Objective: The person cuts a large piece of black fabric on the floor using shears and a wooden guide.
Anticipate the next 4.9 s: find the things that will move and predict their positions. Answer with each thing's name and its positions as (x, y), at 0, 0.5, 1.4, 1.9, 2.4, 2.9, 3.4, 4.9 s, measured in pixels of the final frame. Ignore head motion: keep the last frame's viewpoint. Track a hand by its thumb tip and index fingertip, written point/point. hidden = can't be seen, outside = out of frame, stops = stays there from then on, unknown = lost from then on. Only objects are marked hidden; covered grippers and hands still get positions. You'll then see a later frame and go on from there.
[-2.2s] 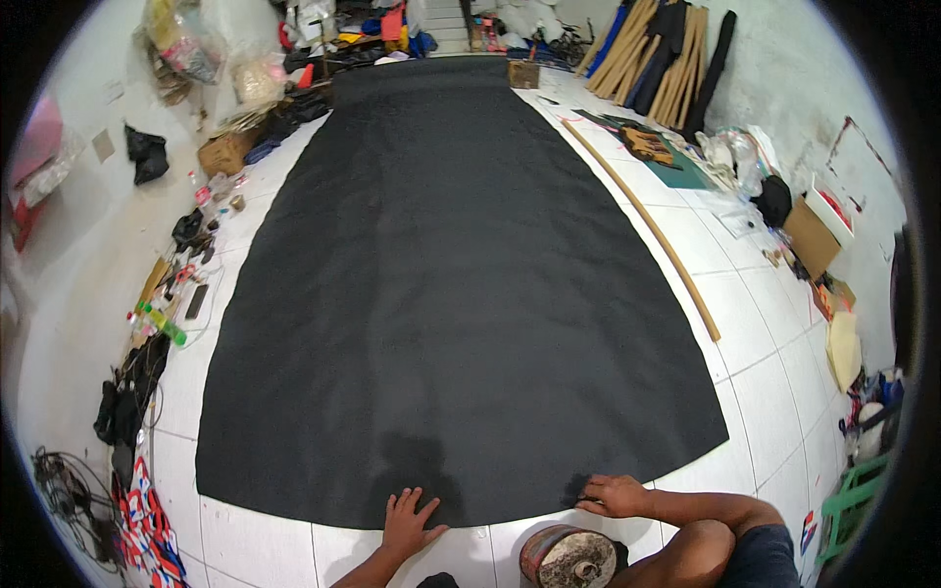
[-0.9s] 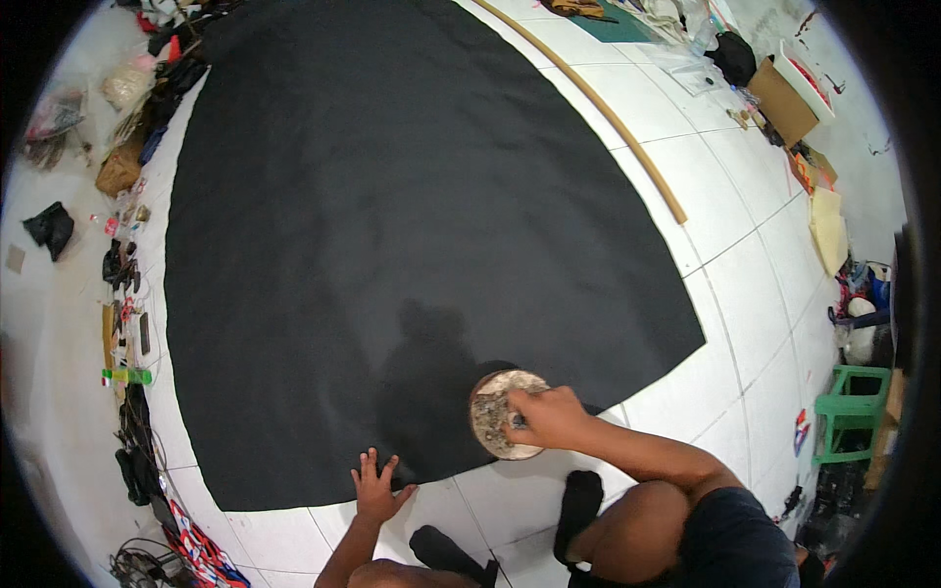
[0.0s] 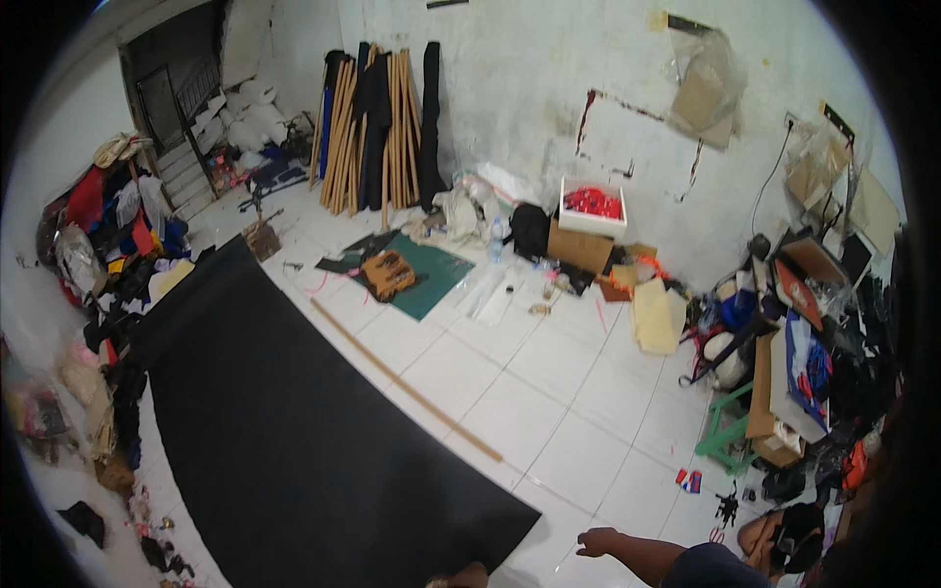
large black fabric sheet: (301, 441) (301, 441) (301, 441) (301, 441) (301, 441) (301, 441) (242, 330) (263, 313)
left hand: outside (367, 451)/(366, 458) (352, 337)/(356, 349) (282, 266)/(285, 273) (293, 250)/(296, 256) (308, 300)/(302, 308) (326, 323)/(314, 332) (317, 324)/(308, 330)
right hand: (575, 557)/(580, 545) (586, 488)/(594, 491) (413, 197)/(415, 195) (305, 233)/(308, 235) (294, 238)/(296, 239) (276, 272)/(279, 272) (258, 282)/(261, 283) (269, 280)/(273, 279)

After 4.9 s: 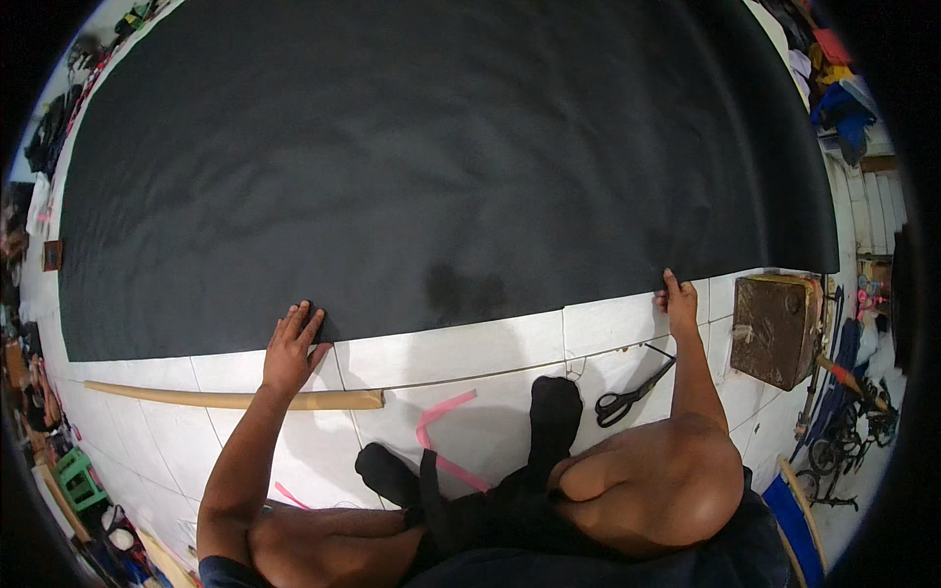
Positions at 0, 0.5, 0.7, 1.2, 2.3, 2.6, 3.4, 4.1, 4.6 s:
large black fabric sheet: (426, 169) (427, 169) (442, 159) (370, 108) (233, 140) stops
long cardboard tube: (228, 400) (228, 400) (228, 400) (228, 400) (206, 334) (251, 275) (397, 32) (397, 44) (170, 255)
left hand: (324, 347)/(318, 312) (326, 344)/(322, 314) (326, 345)/(320, 316) (332, 344)/(323, 315) (242, 326)/(237, 335) (232, 301)/(215, 305) (249, 309)/(217, 306) (213, 334)/(214, 344) (214, 346)/(215, 347)
right hand: (667, 268)/(664, 285) (666, 269)/(666, 289) (667, 273)/(669, 292) (635, 281)/(650, 274) (360, 342)/(336, 288) (380, 308)/(365, 276) (537, 184)/(550, 162) (491, 198)/(510, 170) (286, 296)/(270, 263)

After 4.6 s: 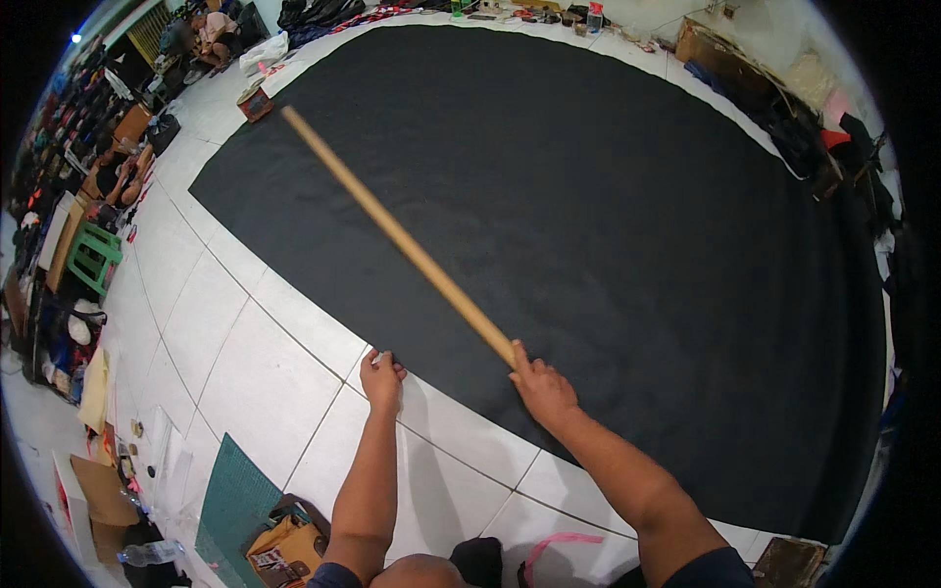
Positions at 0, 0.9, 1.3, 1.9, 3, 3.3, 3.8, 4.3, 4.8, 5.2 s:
large black fabric sheet: (559, 235) (559, 235) (559, 235) (559, 235) (680, 356) (680, 357) (686, 346) (688, 342) (639, 315) (639, 315)
long cardboard tube: (404, 240) (369, 374) stops
black-handled shears: (690, 586) (690, 586) (690, 586) (720, 581) (735, 544) (731, 544) (729, 539) (744, 503) (758, 468) (767, 445)
left hand: (387, 350)/(379, 348) (437, 365)/(429, 337) (635, 480)/(657, 453) (653, 506)/(663, 495) (667, 505)/(676, 498) (667, 504)/(670, 501) (664, 503)/(667, 502) (656, 507)/(665, 502) (645, 517)/(664, 499) (642, 521)/(658, 501)
right hand: (513, 378)/(520, 343) (709, 522)/(717, 513) outside (638, 586)/outside (643, 562)/(631, 574) (639, 560)/(627, 572) (634, 557)/(626, 571) (660, 511)/(652, 526) (688, 470)/(673, 492) (697, 453)/(682, 475)

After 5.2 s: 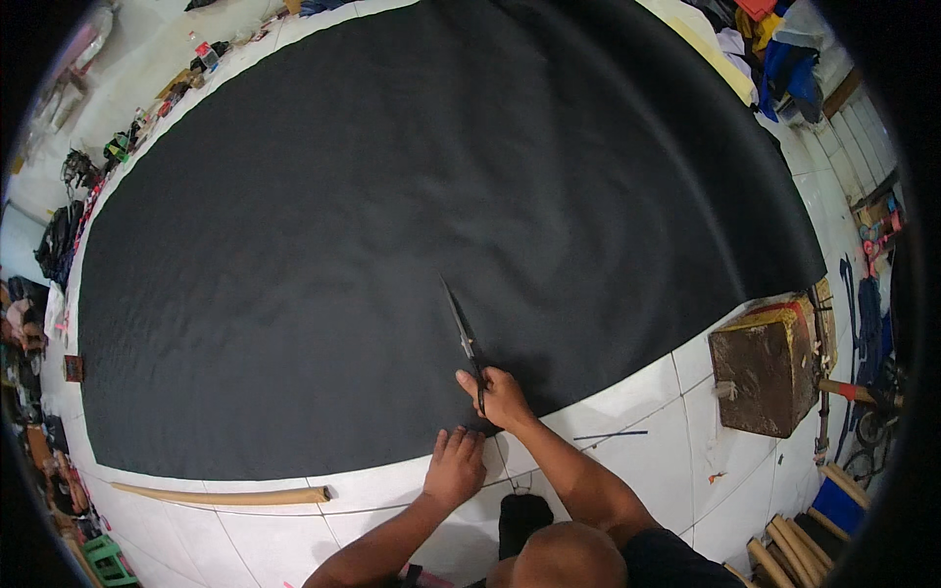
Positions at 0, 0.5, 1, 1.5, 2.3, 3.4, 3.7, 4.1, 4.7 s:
black-handled shears: (468, 347) (451, 289) (438, 254) (421, 190) (419, 171) (405, 126) (395, 95) stops
left hand: (478, 463)/(479, 435) (481, 469)/(482, 441) (481, 472)/(484, 442) (484, 473)/(485, 441) (432, 243)/(395, 214) (443, 270)/(405, 239) (443, 275)/(405, 243) (399, 185)/(379, 178) (369, 104)/(350, 96)
right hand: (460, 373)/(479, 396) (442, 320)/(462, 341) (428, 274)/(448, 309) (406, 201)/(427, 228) (408, 188)/(423, 211) (399, 142)/(417, 158) (384, 103)/(402, 119) (386, 95)/(400, 115) (384, 105)/(397, 122)

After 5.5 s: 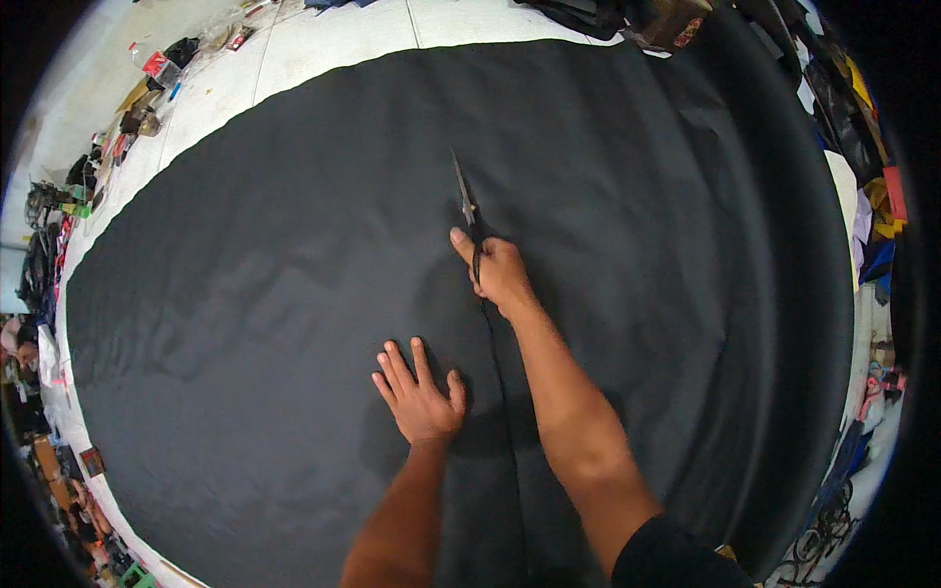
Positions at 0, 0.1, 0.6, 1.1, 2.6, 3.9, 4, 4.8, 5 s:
large black fabric sheet: (456, 316) (456, 316) (456, 316) (456, 316) (456, 316) (672, 495) (712, 498) hidden hidden
black-handled shears: (469, 210) (465, 180) (432, 81) (442, 72) outside outside stops
left hand: (453, 373)/(415, 339) (453, 374)/(415, 341) (459, 387)/(421, 355) (458, 386)/(420, 355) outside outside outside unknown
right hand: (456, 231)/(481, 263) (452, 206)/(476, 238) (429, 112)/(449, 140) (447, 130)/(458, 157) outside outside outside unknown

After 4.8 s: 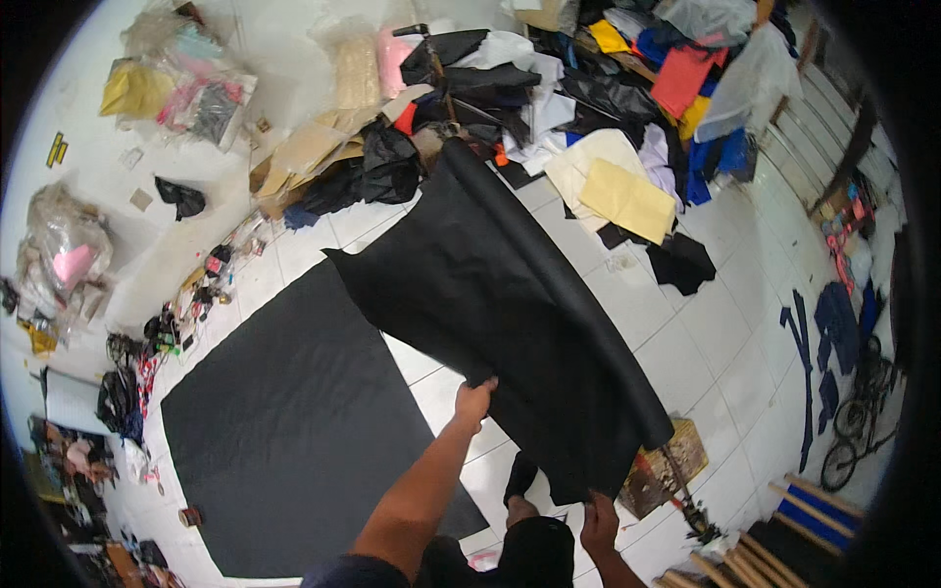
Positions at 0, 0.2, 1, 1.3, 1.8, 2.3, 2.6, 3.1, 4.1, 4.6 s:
large black fabric sheet: (500, 316) (508, 296) (409, 369) (366, 403) (266, 408) (213, 417) (190, 444) (167, 459) (147, 493) (181, 499)
left hand: (496, 379)/(490, 381) (508, 390)/(496, 374) (303, 293)/(316, 300) (271, 319)/(274, 326) (203, 377)/(206, 383) (174, 419)/(179, 424) (158, 427)/(163, 430) (144, 429)/(145, 432) (128, 450)/(131, 450) (144, 459)/(147, 461)
right hand: (591, 507)/(594, 495) (582, 509)/(596, 487) (359, 554)/(373, 534) (344, 559)/(354, 551) (279, 556)/(287, 560) (247, 573)/(257, 574) (232, 571)/(242, 575) (194, 551)/(200, 554) (162, 548)/(166, 548) (180, 547)/(182, 547)

